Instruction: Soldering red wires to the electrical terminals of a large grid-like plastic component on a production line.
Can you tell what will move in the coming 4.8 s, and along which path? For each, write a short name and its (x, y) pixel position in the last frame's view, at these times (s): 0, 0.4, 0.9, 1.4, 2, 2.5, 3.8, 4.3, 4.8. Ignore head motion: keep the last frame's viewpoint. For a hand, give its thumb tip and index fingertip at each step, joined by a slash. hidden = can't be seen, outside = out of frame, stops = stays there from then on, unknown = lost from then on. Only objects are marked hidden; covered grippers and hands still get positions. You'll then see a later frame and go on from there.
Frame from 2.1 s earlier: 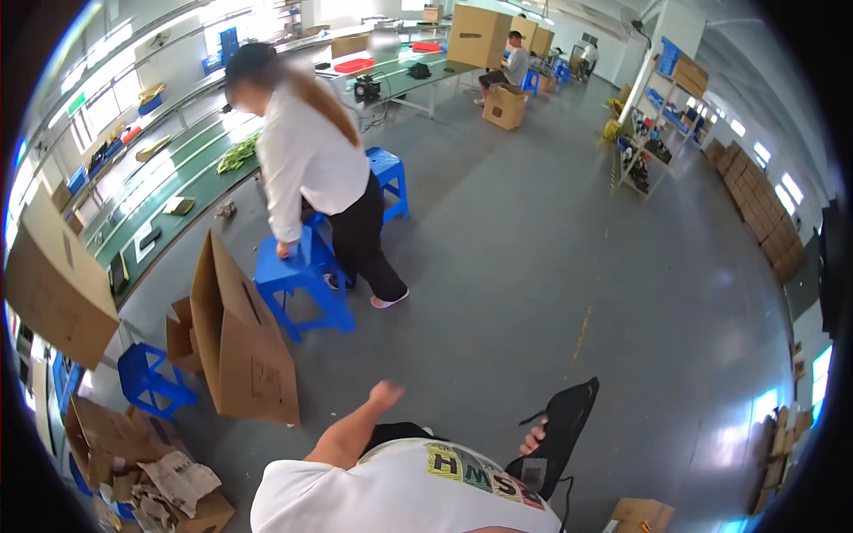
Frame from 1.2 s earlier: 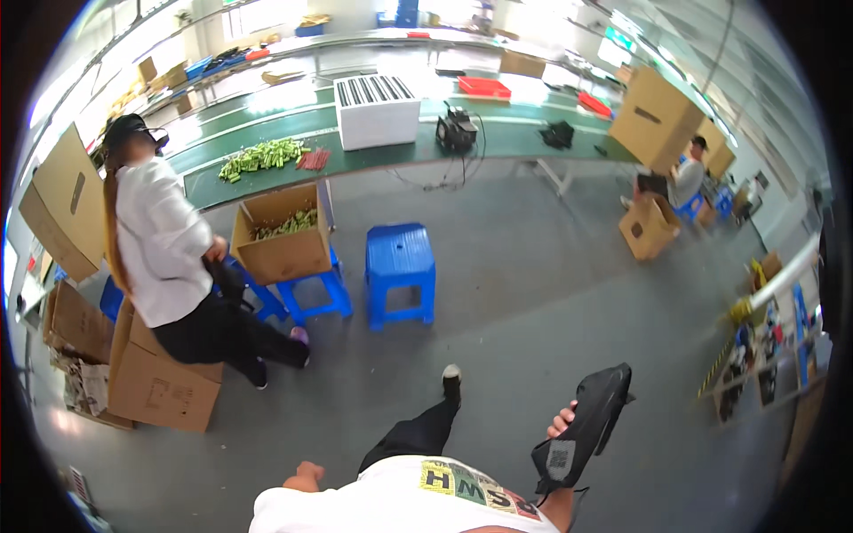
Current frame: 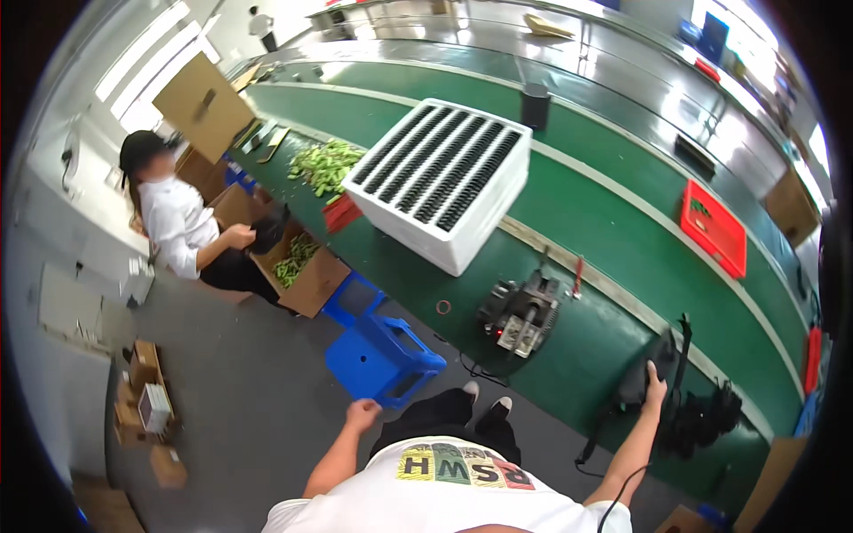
black waist bag: (649, 373) (642, 356) (630, 354) stops
white grid tray of black components: (437, 165) (437, 165) (437, 165) (437, 165) (455, 168) (454, 151) (419, 232) stops
soldering iron: (529, 317) (529, 317) (529, 317) (529, 317) (529, 317) (529, 317) (529, 317) (529, 317) (467, 358)
left hand: (377, 408)/(373, 409) (443, 281)/(453, 251) (486, 303)/(504, 301) (360, 156)/(370, 143) (409, 125)/(423, 137) (393, 125)/(408, 113) (327, 219)/(322, 203) (339, 217)/(339, 212) (333, 211)/(330, 205)
right hand: (652, 367)/(652, 370) (646, 361)/(670, 367) (629, 402)/(652, 409) (456, 374)/(476, 367) (505, 172)/(501, 169) (475, 165)/(520, 157) (482, 346)/(506, 350) (548, 349)/(562, 342) (486, 384)/(499, 390)

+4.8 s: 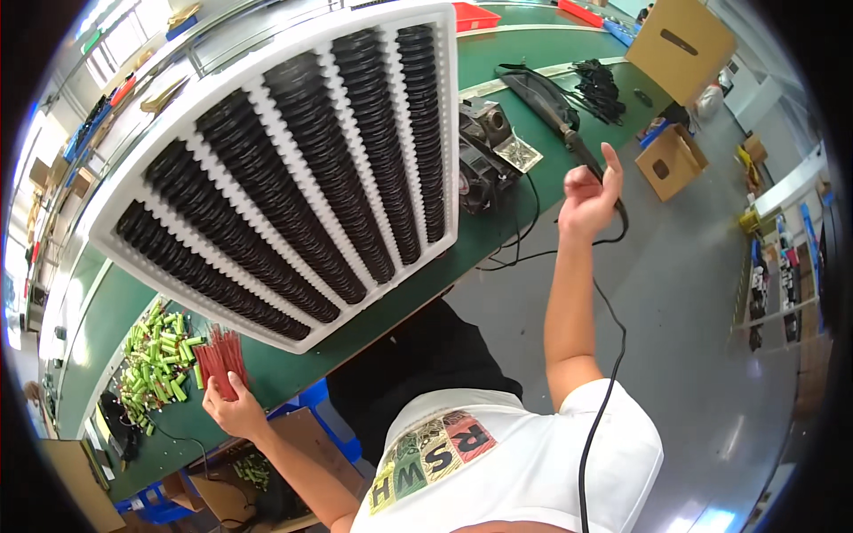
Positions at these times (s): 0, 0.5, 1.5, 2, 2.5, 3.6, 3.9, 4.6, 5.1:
soldering iron: (584, 155) (555, 209) (427, 336) (410, 342) (391, 348) (368, 343) (366, 340) stops
red wire: hidden hidden (363, 382) (394, 400) (382, 402) (303, 341) stops
left hand: (224, 377)/(213, 380) (232, 374)/(226, 375) (376, 408)/(368, 408) (402, 392)/(395, 385) (397, 404)/(389, 402) (309, 344)/(307, 343) stops
right hand: (594, 167)/(601, 158) (546, 234)/(548, 197) (414, 387)/(409, 372) (402, 397)/(403, 374) (393, 402)/(388, 380) (356, 348)/(347, 338) (353, 342)/(346, 333) (359, 335)/(349, 326) (364, 339)/(357, 325)

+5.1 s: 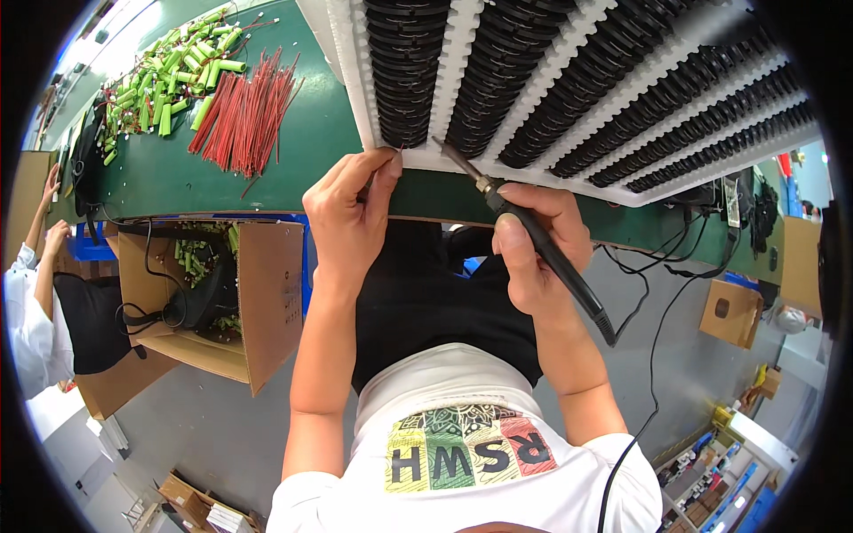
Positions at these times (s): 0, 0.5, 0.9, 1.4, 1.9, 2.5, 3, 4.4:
soldering iron: (526, 229) (517, 221) (515, 215) (521, 213) (536, 232) (536, 269) (530, 276) (526, 271)
red wire: (397, 153) (404, 150) (404, 149) (405, 148) (380, 196) stops
red wire: hidden hidden hidden hidden hidden hidden (326, 180) (449, 306)
left hand: (391, 165)/(390, 159) (390, 166)/(389, 161) (392, 167)/(389, 164) (389, 164)/(387, 159) (368, 171)/(361, 159) (263, 118)/(258, 118) (317, 256)/(323, 238) (450, 315)/(449, 315)
right hand: (498, 222)/(505, 196) (482, 208)/(483, 190) (479, 203)/(480, 187) (486, 201)/(486, 182) (517, 230)/(519, 209) (515, 288)/(518, 264) (489, 309)/(495, 291) (461, 314)/(490, 285)

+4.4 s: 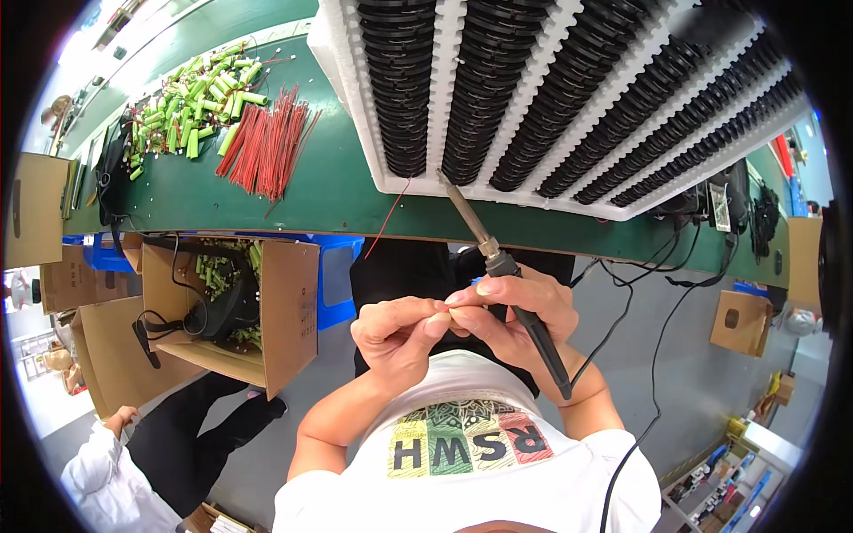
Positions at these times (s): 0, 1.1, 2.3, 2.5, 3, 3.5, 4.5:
soldering iron: (507, 277) (500, 245) (502, 231) (515, 231) (512, 238) (505, 230) (520, 241)
red wire: (444, 309) (397, 173) (399, 172) (399, 172) (407, 175) stops
left hand: (446, 319)/(445, 318) (398, 186)/(393, 183) (400, 185)/(395, 184) (400, 186)/(396, 184) (401, 187)/(398, 179) (399, 190)/(399, 179) (399, 194)/(393, 180)
right hand: (454, 316)/(474, 288) (471, 234)/(474, 216) (472, 223)/(474, 207) (492, 226)/(497, 206) (486, 233)/(491, 214) (475, 218)/(476, 203) (496, 238)/(502, 217)

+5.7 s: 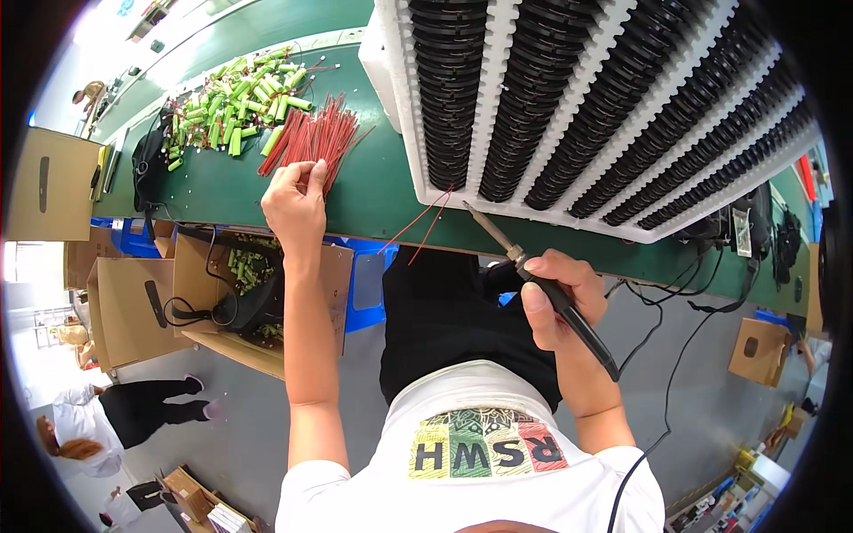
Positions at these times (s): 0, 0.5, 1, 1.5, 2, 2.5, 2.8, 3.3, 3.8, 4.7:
soldering iron: (544, 282) (542, 286) (540, 290) (531, 299) (538, 290) (542, 281) (550, 275) (544, 268) (534, 254) (542, 242)
red wire: hidden hidden (343, 191) (467, 322) (475, 318) (481, 305) (453, 259) (438, 181) stops
left hand: (323, 163)/(316, 167) (326, 177)/(320, 179) (334, 226)/(332, 228) (468, 339)/(463, 332) (481, 329)/(476, 322) (486, 320)/(482, 314) (451, 273)/(454, 274) (435, 195)/(434, 192) (440, 194)/(438, 191) unknown

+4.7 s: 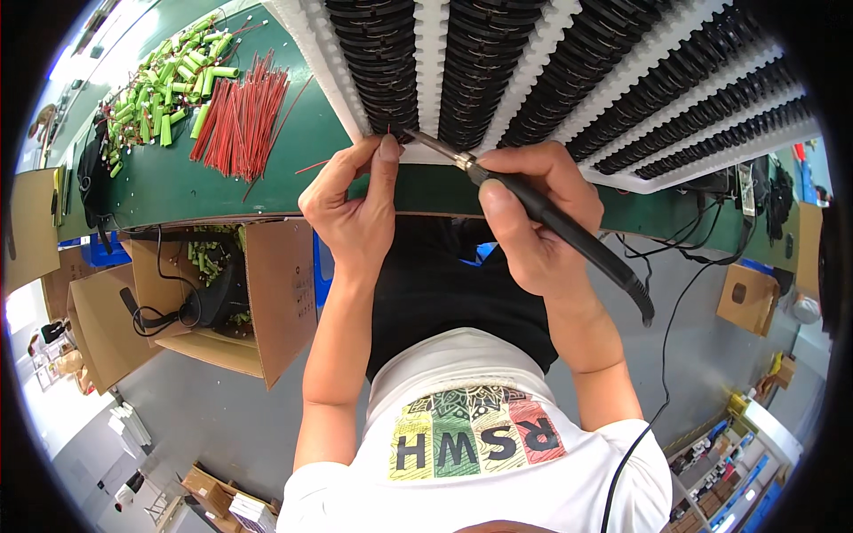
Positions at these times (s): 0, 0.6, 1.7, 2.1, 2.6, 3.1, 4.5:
soldering iron: (525, 203) (536, 212) (521, 203) (539, 215) (551, 237) (541, 260) (585, 256)
red wire: (394, 133) (397, 134) (402, 132) (402, 132) (352, 187) stops
right hand: (479, 193)/(485, 171) (497, 199)/(504, 175) (476, 186)/(478, 166) (499, 201)/(507, 178) (523, 240)/(534, 208) (513, 267)/(524, 242) (510, 279)/(536, 252)

